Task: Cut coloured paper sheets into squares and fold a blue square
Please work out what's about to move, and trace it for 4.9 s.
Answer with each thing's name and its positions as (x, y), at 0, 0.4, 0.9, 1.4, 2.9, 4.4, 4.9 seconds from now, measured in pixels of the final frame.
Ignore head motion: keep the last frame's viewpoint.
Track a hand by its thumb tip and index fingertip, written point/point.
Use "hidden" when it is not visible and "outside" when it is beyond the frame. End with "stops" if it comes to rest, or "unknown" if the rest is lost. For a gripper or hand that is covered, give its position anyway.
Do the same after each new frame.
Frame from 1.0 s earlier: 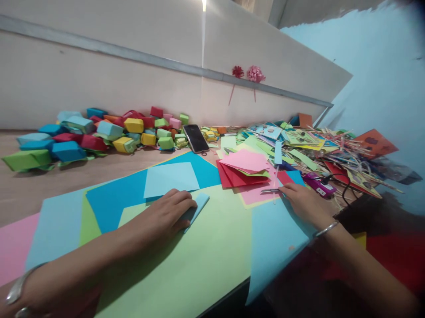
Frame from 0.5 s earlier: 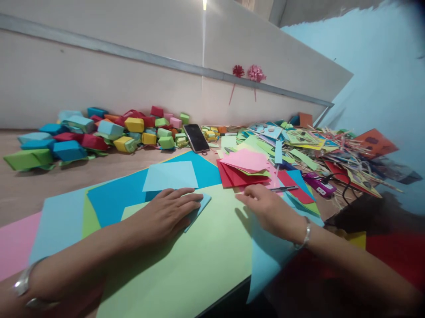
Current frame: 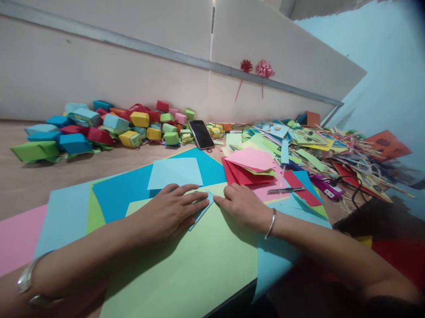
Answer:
creased light blue origami paper: (201, 208) (201, 210) (204, 206) (202, 206) (198, 211) (194, 199) (191, 202)
left hand: (193, 214)/(209, 205) (190, 215)/(207, 203) (192, 217)/(206, 203) (190, 218)/(207, 203) (185, 214)/(201, 208) (208, 212)/(197, 182) (199, 196)/(192, 193)
right hand: (218, 203)/(216, 198) (215, 205)/(214, 202) (197, 224)/(202, 226) (223, 193)/(227, 197) (208, 201)/(210, 204) (205, 202)/(203, 208) (203, 195)/(206, 200)

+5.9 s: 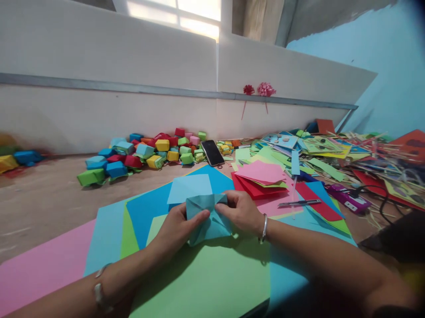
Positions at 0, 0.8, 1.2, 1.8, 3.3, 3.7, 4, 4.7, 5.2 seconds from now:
left hand: (214, 211)/(208, 212) (206, 204)/(206, 201) (204, 203)/(207, 202) (208, 210)/(209, 206) (196, 222)/(205, 225) (200, 237)/(210, 228) (209, 229)/(209, 227) (205, 214)/(209, 219) (211, 222)/(219, 216)
right hand: (216, 206)/(225, 210) (217, 203)/(216, 199) (224, 203)/(216, 200) (217, 210)/(214, 208) (222, 214)/(221, 217) (224, 222)/(222, 220) (223, 217)/(226, 221) (225, 207)/(224, 213) (221, 214)/(219, 216)

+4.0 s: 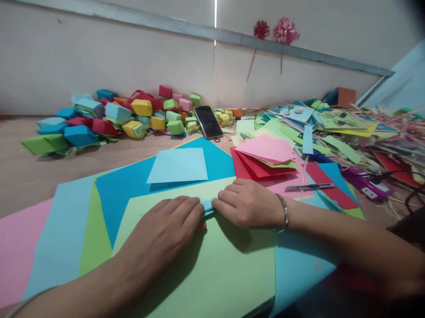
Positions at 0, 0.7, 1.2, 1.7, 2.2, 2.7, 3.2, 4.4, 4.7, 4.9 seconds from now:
creased light blue origami paper: (208, 207) (209, 201) (205, 204) (206, 200) (204, 194) (207, 192) (205, 204) (206, 213) (206, 211) (208, 211)
left hand: (199, 217)/(200, 212) (195, 200)/(201, 203) (201, 210)/(212, 201) (202, 204)/(200, 196) (202, 203)/(204, 191) (204, 194)/(204, 206) (195, 193)/(193, 200) (196, 206)/(198, 211) (193, 205)/(196, 208) (194, 204)/(200, 209)
right hand: (217, 203)/(221, 206) (221, 190)/(220, 196) (214, 201)/(212, 202) (227, 193)/(223, 200) (225, 185)/(221, 192) (224, 190)/(217, 190) (215, 202)/(213, 205) (215, 207)/(218, 209) (212, 205)/(221, 203) (210, 203)/(220, 205)

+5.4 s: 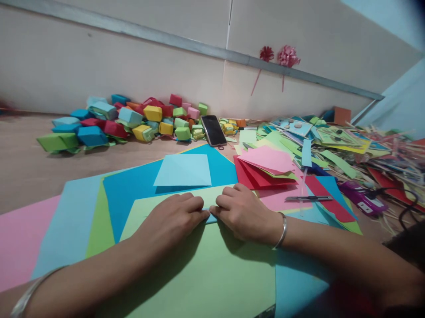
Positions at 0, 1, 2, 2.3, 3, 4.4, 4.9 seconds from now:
creased light blue origami paper: (211, 216) (208, 215) (202, 216) (215, 216) (209, 216) (202, 192) (197, 196)
left hand: (197, 211)/(202, 220) (188, 219)/(184, 228) (204, 216)/(202, 229) unknown
right hand: (213, 210)/(221, 215) (224, 210)/(227, 215) (211, 231)/(216, 234) (230, 228)/(233, 234) (226, 225)/(230, 236) (209, 208)/(201, 192) (209, 196)/(210, 186)

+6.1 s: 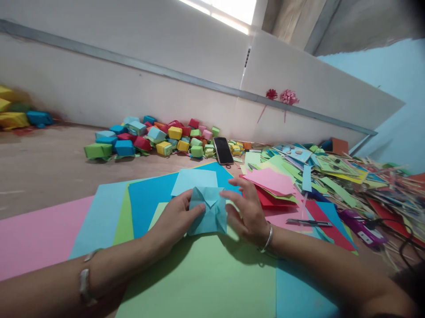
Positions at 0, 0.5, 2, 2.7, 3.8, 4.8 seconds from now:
creased light blue origami paper: (208, 210) (207, 211) (216, 218) (217, 212) (213, 206) (219, 209)
left hand: (212, 207)/(210, 201) (211, 207)/(208, 198) (195, 213)/(213, 213) (209, 232)/(200, 230) (200, 209)/(201, 209) (215, 240)/(219, 218)
right hand: (229, 207)/(221, 196) (220, 213)/(215, 217) (232, 200)/(228, 204) (238, 203)/(231, 204) (222, 206)/(220, 201) (238, 232)/(242, 235)

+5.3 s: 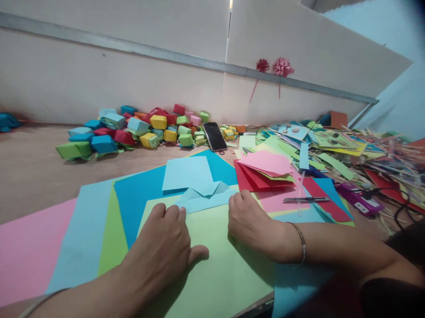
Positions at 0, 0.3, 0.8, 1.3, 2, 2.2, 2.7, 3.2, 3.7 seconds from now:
creased light blue origami paper: (207, 199) (207, 199) (207, 197) (207, 197) (208, 199) (209, 197) (208, 207) (202, 203) (199, 210)
left hand: (205, 246)/(176, 237) (204, 245)/(178, 235) (202, 244)/(181, 232) (204, 246)/(177, 238) (200, 220)/(188, 217) (193, 211)/(209, 195) (205, 214)/(200, 223) (177, 208)/(198, 198) (184, 200)/(197, 204)
right hand: (239, 216)/(241, 222) (243, 218)/(244, 228) (208, 221)/(202, 215) unknown

